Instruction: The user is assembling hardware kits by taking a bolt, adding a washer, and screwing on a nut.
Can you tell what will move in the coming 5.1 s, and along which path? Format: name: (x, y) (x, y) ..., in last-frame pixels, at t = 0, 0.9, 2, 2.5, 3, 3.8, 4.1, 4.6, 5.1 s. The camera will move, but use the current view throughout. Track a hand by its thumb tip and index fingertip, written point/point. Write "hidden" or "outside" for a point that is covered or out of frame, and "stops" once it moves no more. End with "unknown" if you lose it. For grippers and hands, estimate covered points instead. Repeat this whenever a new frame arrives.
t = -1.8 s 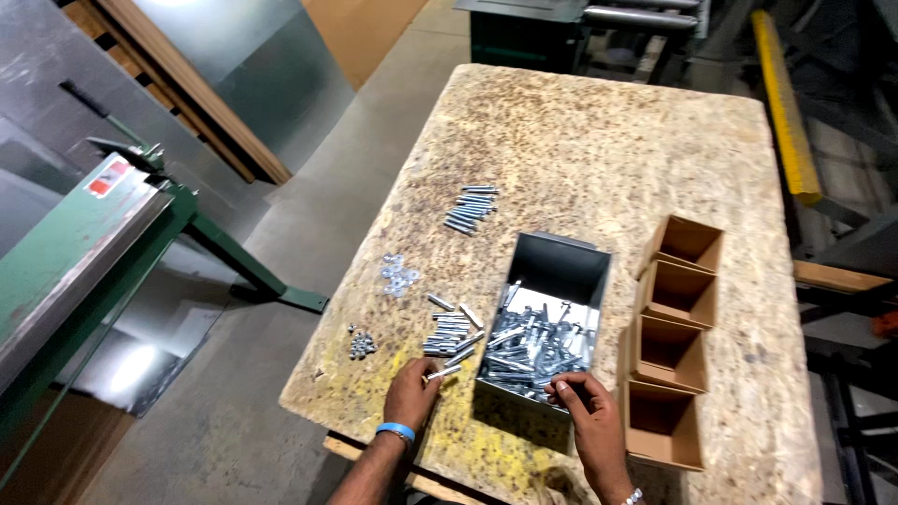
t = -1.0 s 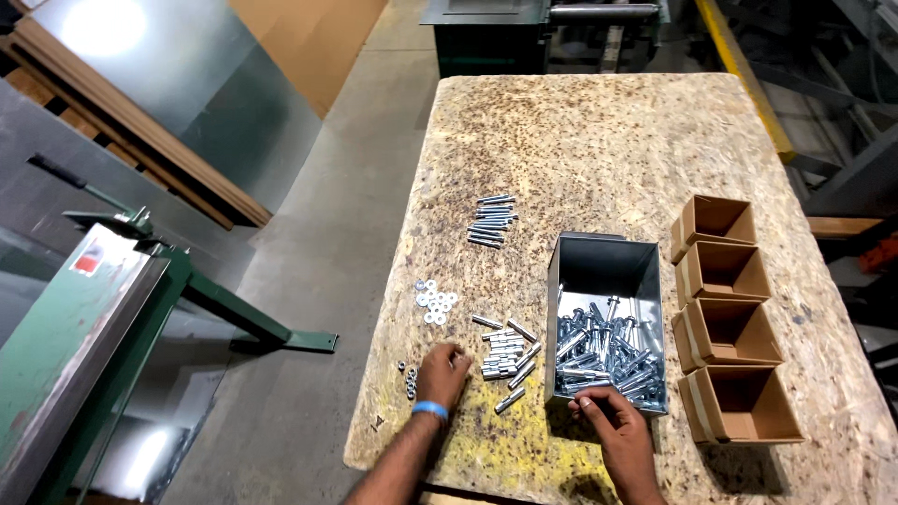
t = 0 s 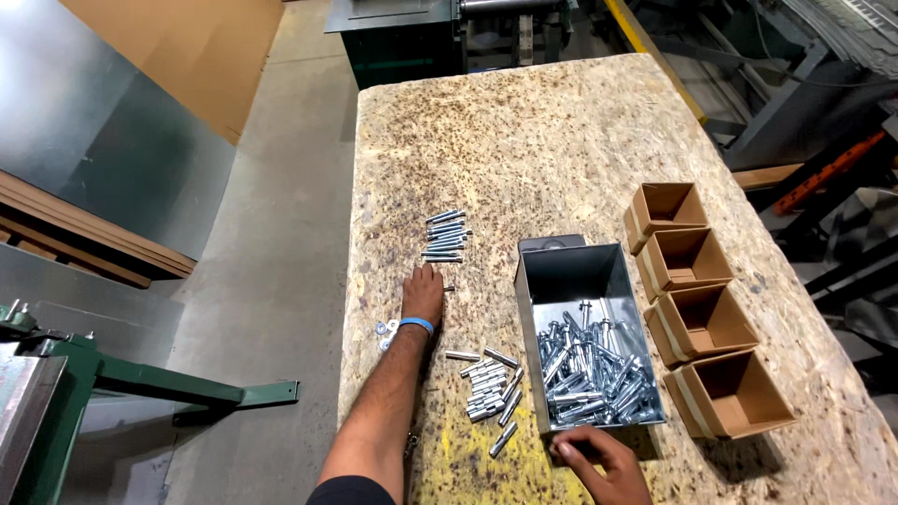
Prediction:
steel bolt: (443, 289) (536, 456) (480, 456) (452, 465) (480, 442) (463, 438) (454, 437) (463, 438) (472, 446)
metal anchor sleeve: (502, 439) (500, 434) (429, 442) (450, 458) (481, 436) (464, 429) (457, 430) (465, 431) (473, 436)
flat washer: hidden hidden hidden hidden (386, 341) (441, 430) (446, 422) (452, 423) (455, 431)
hex nut: hidden (371, 431) (371, 431) (371, 431) (371, 431) (371, 431) (371, 431) (373, 417) (441, 447)
left hand: (436, 287)/(439, 282) (502, 441)/(487, 439) (444, 453)/(422, 425) (452, 457)/(452, 448) (403, 362)/(397, 360) (439, 431)/(439, 422) (425, 449)/(420, 428) (384, 420)/(383, 416) (446, 449)/(451, 431)
right hand: (563, 447)/(553, 445) (561, 462)/(559, 447) (509, 452)/(500, 438) (480, 459)/(471, 440) (503, 446)/(490, 441) (484, 441)/(471, 427) (475, 443)/(462, 428) (484, 439)/(472, 424) (495, 442)/(481, 431)

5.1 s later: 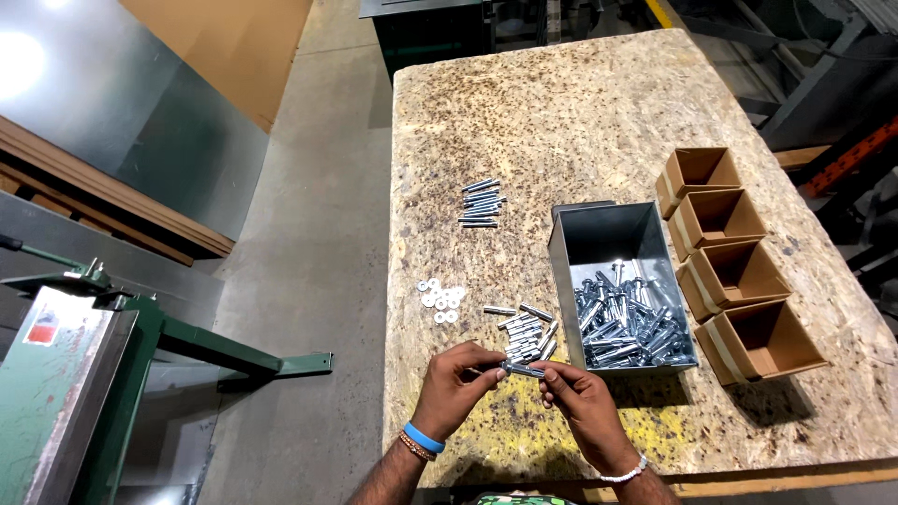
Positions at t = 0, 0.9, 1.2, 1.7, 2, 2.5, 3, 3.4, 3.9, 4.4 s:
steel bolt: (526, 370) (521, 367) (520, 367) (516, 368) (516, 367) (517, 373) (527, 383) (534, 400) (627, 316) hidden
metal anchor sleeve: (523, 369) (518, 366) (519, 367) (514, 368) (515, 367) (515, 373) (526, 381) (531, 397) (626, 314) hidden
flat washer: (507, 365) (503, 363) (503, 364) (498, 363) (498, 364) (498, 370) (512, 372) (515, 382) (612, 307) hidden
hex nut: (501, 366) (499, 361) (499, 362) (493, 361) (494, 362) (494, 368) (508, 369) (511, 380) (609, 304) hidden
left hand: (504, 370)/(508, 356) (501, 368)/(504, 355) (499, 365)/(504, 353) (494, 358)/(494, 352) (487, 365)/(493, 352) (495, 356)/(486, 372) (514, 363)/(501, 379) (515, 371)/(503, 385) (496, 362)/(488, 372) (474, 294)/(471, 292)
right hand: (544, 373)/(530, 366) (538, 371)/(524, 363) (536, 370)/(523, 364) (534, 372)/(520, 362) (534, 371)/(521, 362) (534, 375)/(522, 366) (538, 385)/(532, 390) (541, 397)/(538, 424) (629, 329)/(635, 319) (602, 333)/(600, 321)

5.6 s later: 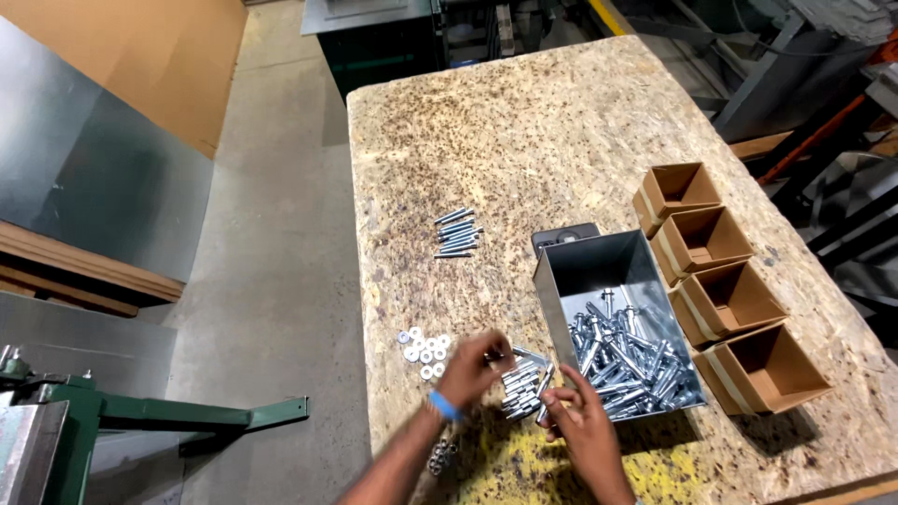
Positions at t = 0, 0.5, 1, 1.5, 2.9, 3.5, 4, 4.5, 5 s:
steel bolt: (498, 356) (539, 429) (557, 430) (522, 444) (543, 466) (524, 463) (521, 458) (534, 467) (542, 479)
metal anchor sleeve: hidden (492, 356) (488, 425) (496, 437) (539, 448) (527, 447) (527, 442) (534, 443) (538, 451)
left hand: (509, 357)/(505, 356) (474, 363)/(481, 348) (499, 423)/(500, 413) (486, 449)/(487, 436) (518, 441)/(516, 435) (448, 472)/(439, 468) (441, 446)/(443, 446) (516, 459)/(514, 445) (532, 474)/(519, 460)
right hand: (548, 399)/(558, 369) (553, 428)/(545, 420) (554, 419)/(548, 417) (524, 422)/(519, 424) (532, 438)/(549, 445) (533, 442)/(541, 438) (528, 438)/(535, 432) (539, 436)/(547, 439) (543, 445)/(553, 448)

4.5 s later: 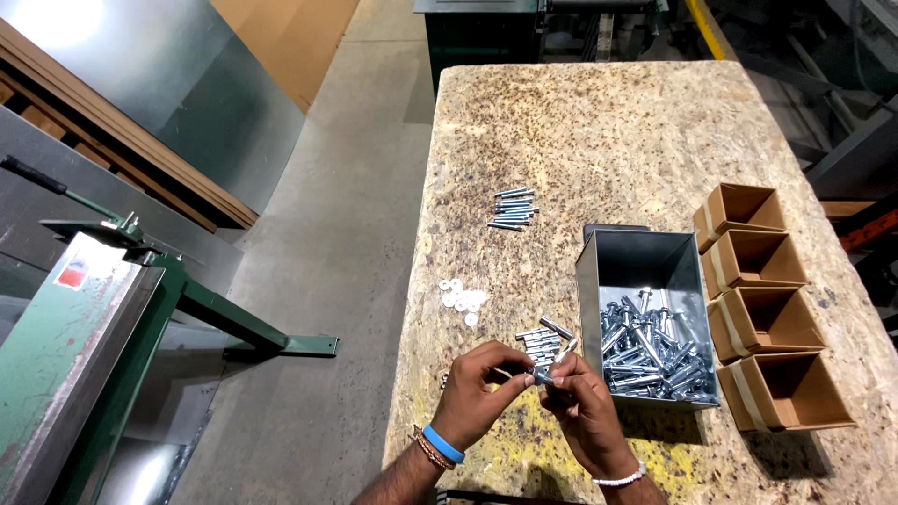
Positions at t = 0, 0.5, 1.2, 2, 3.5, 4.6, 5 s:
steel bolt: (547, 379) (550, 388) (552, 385) (549, 377) (590, 409) hidden hidden
metal anchor sleeve: (549, 380) (550, 388) (552, 385) (547, 377) (586, 404) hidden hidden
flat washer: (540, 375) (541, 382) (541, 381) (536, 372) (572, 386) hidden hidden
hex nut: (533, 373) (536, 381) (537, 380) (530, 369) (569, 381) hidden hidden
metal anchor sleeve: hidden hidden hidden hidden hidden (543, 362) (562, 328)
left hand: (532, 375)/(533, 365) (543, 389)/(535, 376) (538, 386)/(536, 381) (523, 367)/(530, 361) (573, 374)/(556, 388) (544, 362)/(538, 361) (536, 343)/(527, 330)
right hand: (554, 377)/(562, 381) (556, 385)/(565, 389) (558, 384)/(567, 389) (557, 376)/(565, 382) (595, 398)/(581, 424) (588, 364)/(584, 352) (555, 336)/(550, 330)

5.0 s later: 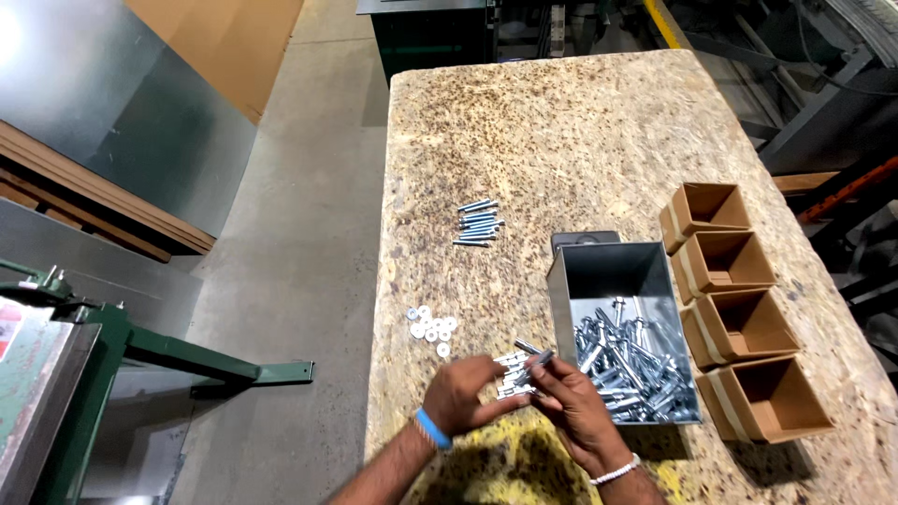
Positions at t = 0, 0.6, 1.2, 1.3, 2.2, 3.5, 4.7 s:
metal anchor sleeve: (539, 362) (557, 364) (570, 372) (570, 373) (526, 410) (511, 434) (521, 441)
steel bolt: (471, 243) (476, 253) (502, 294) (506, 321) (521, 409) (504, 436) (516, 447)
flat washer: (443, 349) (443, 349) (443, 349) (443, 349) (443, 349) (493, 431) (512, 432)
left hand: (514, 382)/(502, 367) (471, 266)/(476, 249) (497, 291)/(494, 282) (500, 317)/(495, 299) (452, 376)/(452, 365) (483, 441)/(484, 428) (507, 449)/(504, 430)
right hand: (532, 371)/(527, 364) (574, 379)/(560, 364) (573, 378)/(560, 362) (575, 379)/(565, 361) (530, 403)/(511, 398) (502, 418)/(514, 432) (521, 432)/(524, 449)

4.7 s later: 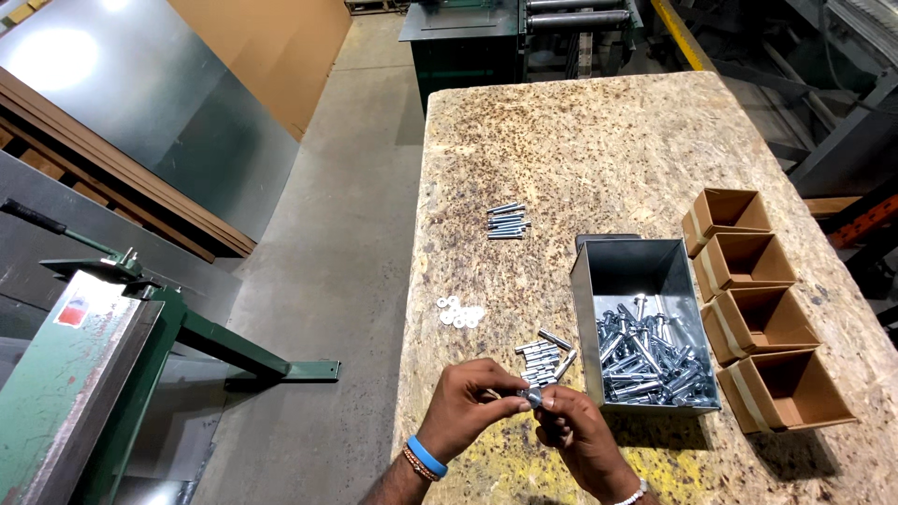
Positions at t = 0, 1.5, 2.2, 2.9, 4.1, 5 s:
metal anchor sleeve: (543, 407) (536, 397) (556, 400) (650, 351) hidden hidden
steel bolt: (539, 403) (532, 396) (559, 400) (652, 352) hidden hidden
metal anchor sleeve: (565, 365) (565, 365) (565, 365) (565, 365) (572, 350) (557, 337)
left hand: (531, 399)/(528, 385) (502, 394)/(523, 382) (533, 387)/(516, 405) (495, 389)/(489, 401) (566, 362)/(563, 360) (510, 273)/(508, 237)
right hand: (543, 399)/(545, 415) (533, 392)/(536, 409) (544, 403)/(539, 398) (649, 353)/(656, 350) (613, 384)/(611, 373) (575, 363)/(570, 359)

